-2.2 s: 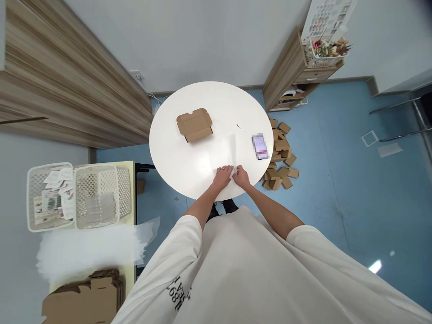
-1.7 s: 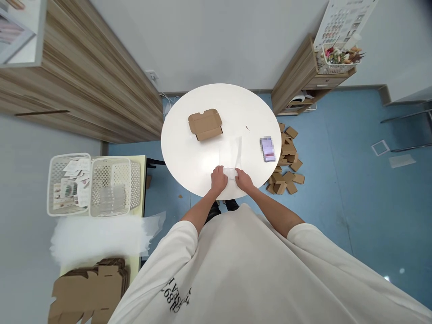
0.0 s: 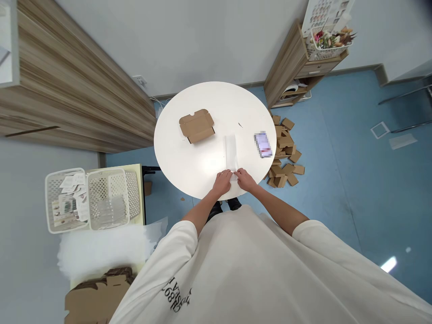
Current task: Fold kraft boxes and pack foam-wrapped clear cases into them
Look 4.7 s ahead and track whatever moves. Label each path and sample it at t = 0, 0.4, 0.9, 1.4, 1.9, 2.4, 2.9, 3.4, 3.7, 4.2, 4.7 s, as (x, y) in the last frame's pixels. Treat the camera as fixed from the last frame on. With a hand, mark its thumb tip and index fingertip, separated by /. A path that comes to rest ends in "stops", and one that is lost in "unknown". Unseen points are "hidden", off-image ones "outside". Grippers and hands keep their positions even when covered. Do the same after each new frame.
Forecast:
brown kraft mailer box: (198, 128) (198, 128) (198, 128) (198, 128) (198, 128) (198, 128) (198, 128) (198, 128) (198, 128) (208, 143) (219, 157)
white foam-wrapped case: (231, 160) (231, 159) (232, 165) (231, 161) (233, 160) (228, 172) (224, 167) (221, 165) (221, 166) (225, 172) (211, 169)
left hand: (227, 182)/(234, 175) (228, 179)/(234, 172) (230, 180)/(232, 177) (227, 173)/(228, 166) (226, 172)/(232, 165) (228, 184)/(227, 179) unknown
right hand: (240, 179)/(233, 174) (239, 180)/(232, 173) (237, 181)/(232, 177) (237, 167)/(236, 164) (237, 172)/(236, 166) (233, 183)/(232, 178) (231, 167)/(230, 162) (230, 168)/(224, 160) (230, 168)/(226, 162) (234, 171)/(233, 167) (220, 164)/(217, 161)

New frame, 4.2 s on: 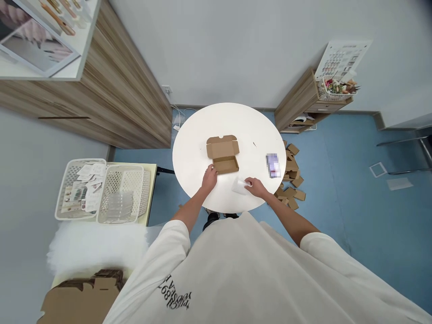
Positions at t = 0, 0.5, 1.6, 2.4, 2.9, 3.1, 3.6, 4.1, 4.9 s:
brown kraft mailer box: (224, 156) (232, 170) (233, 176) (232, 182) (232, 184) (230, 187) (229, 187) (230, 178) (229, 175)
white foam-wrapped case: (241, 186) (228, 181) (231, 187) (231, 187) hidden hidden hidden hidden hidden
left hand: (216, 173)/(219, 173) (220, 187)/(223, 187) (217, 160)/(221, 165) (221, 176)/(222, 176) (225, 188)/(224, 183) (223, 196)/(224, 188) (223, 201)/(222, 187) (220, 183)/(217, 174) (218, 177)/(219, 171)
right hand: (246, 186)/(245, 182) (234, 178)/(231, 174) (256, 165)/(249, 167) (251, 173)/(247, 172) (242, 186)/(242, 179) (242, 193)/(242, 185) (240, 196)/(240, 186) (239, 183)/(240, 174) (243, 177)/(241, 171)

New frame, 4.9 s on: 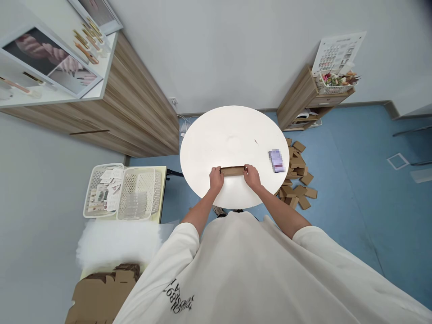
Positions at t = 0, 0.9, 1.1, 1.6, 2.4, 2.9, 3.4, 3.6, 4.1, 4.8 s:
brown kraft mailer box: (233, 171) (233, 172) (234, 173) (234, 176) (240, 176) (283, 171) (328, 162) (325, 164) hidden hidden
left hand: (222, 173)/(222, 167) (226, 183)/(223, 169) (225, 180)/(224, 170) (224, 192)/(226, 184) (231, 189)/(232, 182) (274, 185)/(275, 179) (318, 178)/(316, 169) (316, 180)/(313, 170) (298, 179)/(298, 172) (238, 190)/(240, 182)
right hand: (245, 171)/(243, 166) (241, 178)/(244, 167) (243, 174)/(245, 166) (244, 188)/(244, 182) (246, 187)/(246, 183) (293, 183)/(292, 180) unknown

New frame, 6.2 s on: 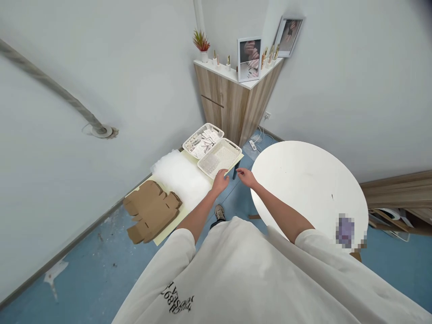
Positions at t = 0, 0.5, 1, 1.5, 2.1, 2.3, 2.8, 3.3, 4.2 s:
clear plastic case: hidden hidden (215, 158) (223, 154) (280, 188) (288, 199) (292, 201) stops
left hand: (227, 176)/(229, 170) (213, 166)/(217, 157) (211, 165)/(216, 157) (217, 158)/(221, 151) (275, 190)/(278, 185) (283, 201)/(286, 196) (286, 207)/(287, 204) (288, 202)/(291, 198) (288, 208)/(289, 201)
right hand: (239, 174)/(236, 171) (220, 159)/(219, 158) (219, 156)/(218, 155) (227, 150)/(226, 150) (289, 191)/(286, 188) (295, 203)/(295, 198) (298, 208)/(295, 200) (298, 211)/(295, 206) (294, 214)/(296, 207)

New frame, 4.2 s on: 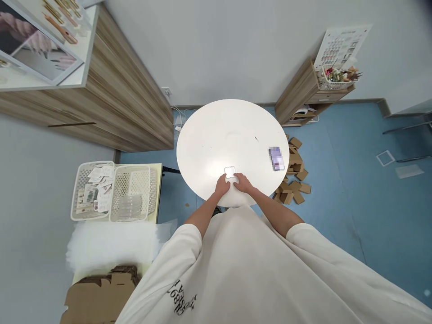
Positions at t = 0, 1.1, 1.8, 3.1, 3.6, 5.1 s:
left hand: (228, 183)/(227, 174) (225, 171)/(226, 170) (223, 180)/(224, 175) (226, 174)/(226, 172) (224, 174)/(226, 172) (229, 182)/(227, 173)

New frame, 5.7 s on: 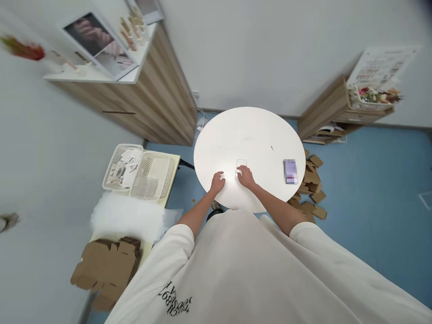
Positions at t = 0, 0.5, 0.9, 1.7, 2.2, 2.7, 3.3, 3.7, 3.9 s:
press-on nail card: hidden hidden hidden hidden (124, 165) (116, 172) (163, 157) (210, 161) (233, 168)
left hand: (224, 181)/(224, 174) (166, 185)/(166, 179) (130, 183)/(132, 178) (122, 166)/(123, 162) (123, 166)/(124, 161) (112, 177)/(114, 173) (161, 163)/(162, 161) (206, 163)/(207, 161) (228, 170)/(228, 168)
right hand: (240, 175)/(237, 170) (184, 173)/(180, 171) (149, 176)/(146, 175) (129, 170)/(128, 169) (132, 167)/(130, 167) (122, 172)/(121, 172) (159, 161)/(164, 161) (215, 162)/(214, 162) (239, 169)/(238, 169)

